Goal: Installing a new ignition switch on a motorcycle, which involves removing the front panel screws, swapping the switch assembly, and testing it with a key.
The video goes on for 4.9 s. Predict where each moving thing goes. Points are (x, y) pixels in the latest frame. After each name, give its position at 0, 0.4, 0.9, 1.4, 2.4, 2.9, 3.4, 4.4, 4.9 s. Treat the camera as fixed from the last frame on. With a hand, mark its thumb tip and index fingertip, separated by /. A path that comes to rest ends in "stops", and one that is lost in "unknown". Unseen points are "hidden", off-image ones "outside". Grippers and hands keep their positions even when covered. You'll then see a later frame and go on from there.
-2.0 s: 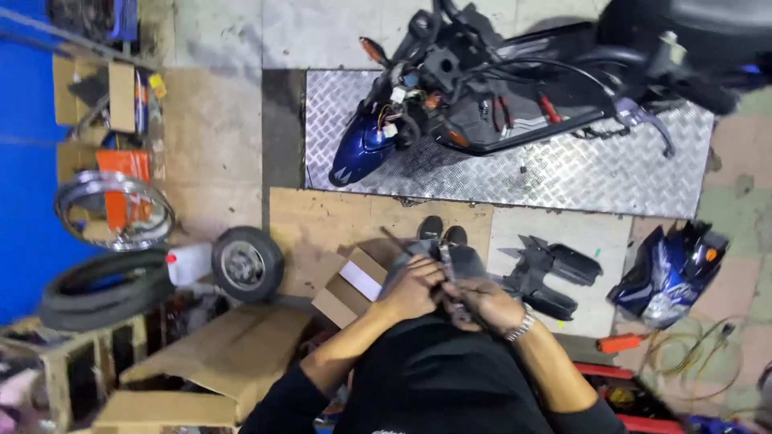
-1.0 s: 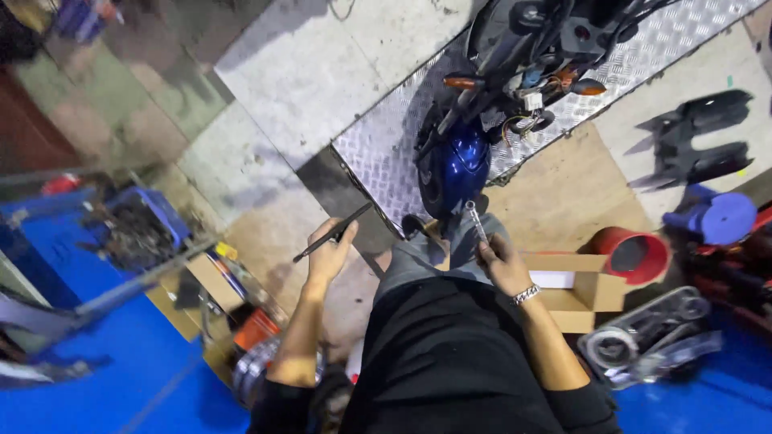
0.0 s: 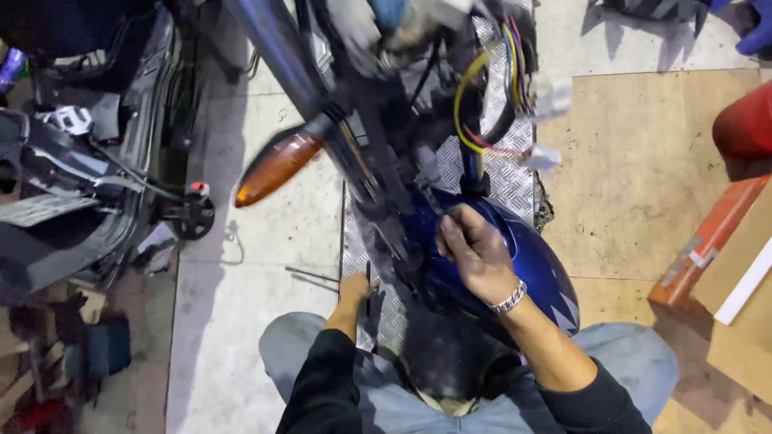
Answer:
black T-handle socket wrench: (338, 282) (389, 288) stops
small silver combination wrench: (433, 203) (417, 212) (423, 218) (436, 223) (417, 199) (425, 201) (431, 193) (444, 175) (433, 191)
left hand: (373, 284)/(364, 283) (370, 231)/(355, 214) (422, 197)/(340, 170) (440, 213)/(360, 170) (394, 211)/(336, 166) (423, 194)/(330, 167) (423, 193)/(333, 171) (429, 190)/(334, 170) (430, 193)/(340, 165)
right hand: (447, 218)/(437, 231) (420, 219)/(405, 246) (421, 226)/(405, 247) (447, 236)/(438, 251) (419, 214)/(407, 236) (425, 212)/(425, 241) (417, 214)/(417, 246) (444, 176)/(450, 167) (435, 193)/(459, 221)

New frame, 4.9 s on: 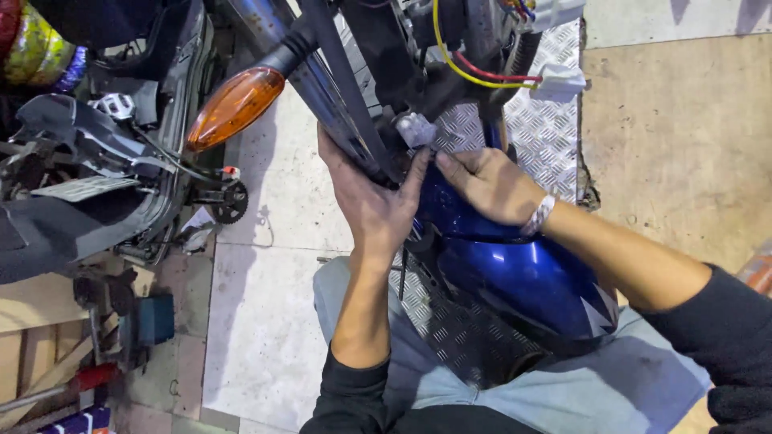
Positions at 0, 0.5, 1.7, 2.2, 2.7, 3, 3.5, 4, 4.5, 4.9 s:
small silver combination wrench: (437, 154) (430, 178) (437, 161) (417, 166) (460, 132) (459, 120) (437, 148) (437, 174) (453, 170) (449, 162)
grey metal ignition switch: (415, 130) (415, 130) (415, 130) (415, 130) (415, 130) (415, 130) (415, 130) (415, 130) (415, 130) (432, 122)
left hand: (424, 149)/(322, 117) (426, 147)/(336, 110) (421, 138)/(338, 109) (426, 114)/(318, 95) (421, 113)/(300, 100) (406, 150)/(405, 133) (419, 140)/(428, 126) (423, 150)/(424, 129) (421, 145)/(427, 123) (422, 151)/(431, 121)
right hand: (438, 157)/(467, 189) (421, 180)/(433, 213) (449, 179)/(464, 205) (415, 175)/(415, 214) (463, 152)/(486, 144) (468, 125)/(459, 96) (427, 155)/(426, 133) (426, 175)/(434, 138) (441, 143)/(441, 102) (434, 143)/(421, 101)

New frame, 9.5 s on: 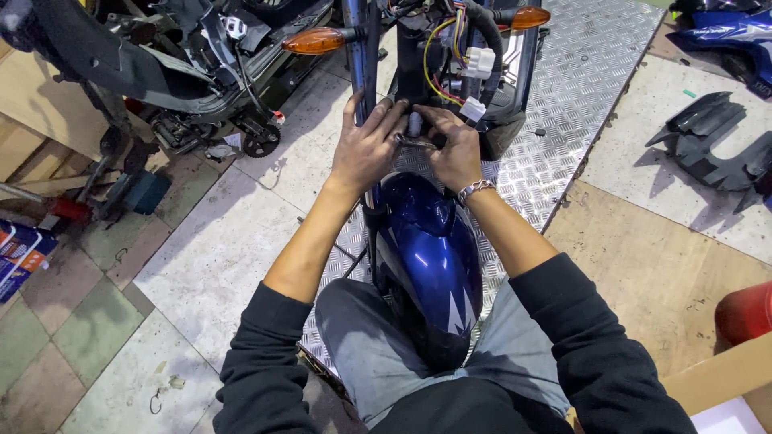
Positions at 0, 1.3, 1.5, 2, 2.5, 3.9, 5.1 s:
small silver combination wrench: (414, 141) (415, 139) (415, 137) (420, 128) (415, 138) (498, 141) (561, 140)
grey metal ignition switch: (414, 123) (418, 121) (420, 121) (426, 117) (421, 122) (510, 169) (561, 145)
left hand: (404, 130)/(407, 119) (401, 131)/(404, 126) (400, 129)/(406, 117) (403, 127)/(408, 121) (403, 133)/(409, 121) (489, 148)/(491, 147) (506, 206)/(503, 217)
right hand: (421, 142)/(416, 108) (412, 140)/(418, 105) (415, 141)/(419, 106) (423, 134)/(427, 102) (416, 143)/(419, 109) (510, 182)/(499, 171) (559, 153)/(552, 136)

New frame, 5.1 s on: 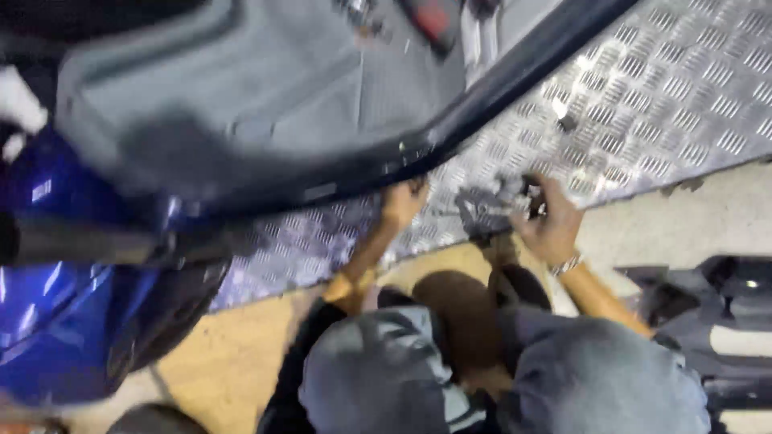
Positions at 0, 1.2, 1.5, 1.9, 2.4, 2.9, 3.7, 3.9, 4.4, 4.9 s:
small silver combination wrench: (513, 210) (482, 198) (488, 200) (508, 161) stops
grey metal ignition switch: (526, 199) (480, 183) (470, 183) (451, 191) (435, 195) (417, 208) (421, 226) (421, 226) (412, 219) (399, 223)
red-handled screwdriver: outside outside hidden hidden hidden (727, 189) (484, 241) (485, 247) (480, 245) (475, 226)
left hand: (429, 184)/(419, 190) (443, 241)/(439, 243) (470, 186)/(461, 178) (436, 182)/(458, 190) (427, 186)/(443, 188) (411, 190)/(426, 199) (404, 199)/(419, 212) (403, 200)/(417, 213) (402, 204)/(412, 221) (380, 208)/(399, 217)
right hand: (514, 204)/(530, 175) (479, 200)/(487, 164) (475, 201)/(484, 174) (527, 179)/(520, 156) unknown

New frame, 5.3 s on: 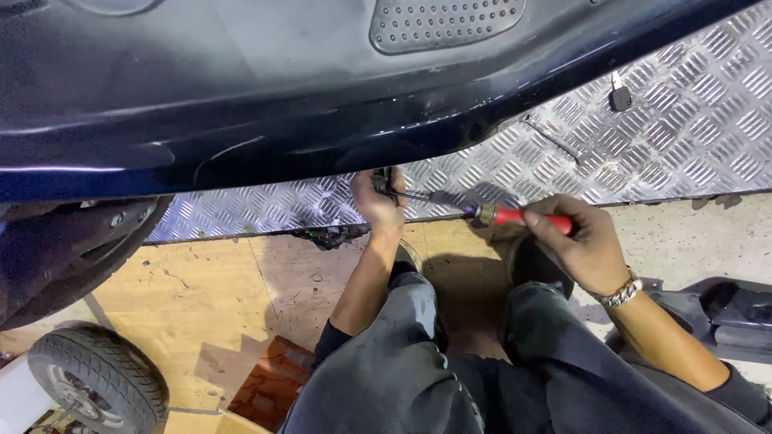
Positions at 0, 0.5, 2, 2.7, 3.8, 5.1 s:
grey metal ignition switch: (384, 182) (390, 182) (431, 189) (418, 177) (421, 185) (409, 176)
red-handled screwdriver: (486, 213) (497, 207) (518, 223) (578, 194) (509, 238) (502, 231)
left hand: (368, 166)/(392, 176) (377, 169)/(400, 170) (419, 166)/(442, 173) (398, 156)/(422, 160) (409, 156)/(432, 167) (402, 155)/(422, 167)
right hand: (525, 215)/(528, 215) (558, 201)/(539, 191) (470, 224)/(484, 209) (477, 171)/(477, 171) (518, 264)/(513, 228) (509, 253)/(516, 230)

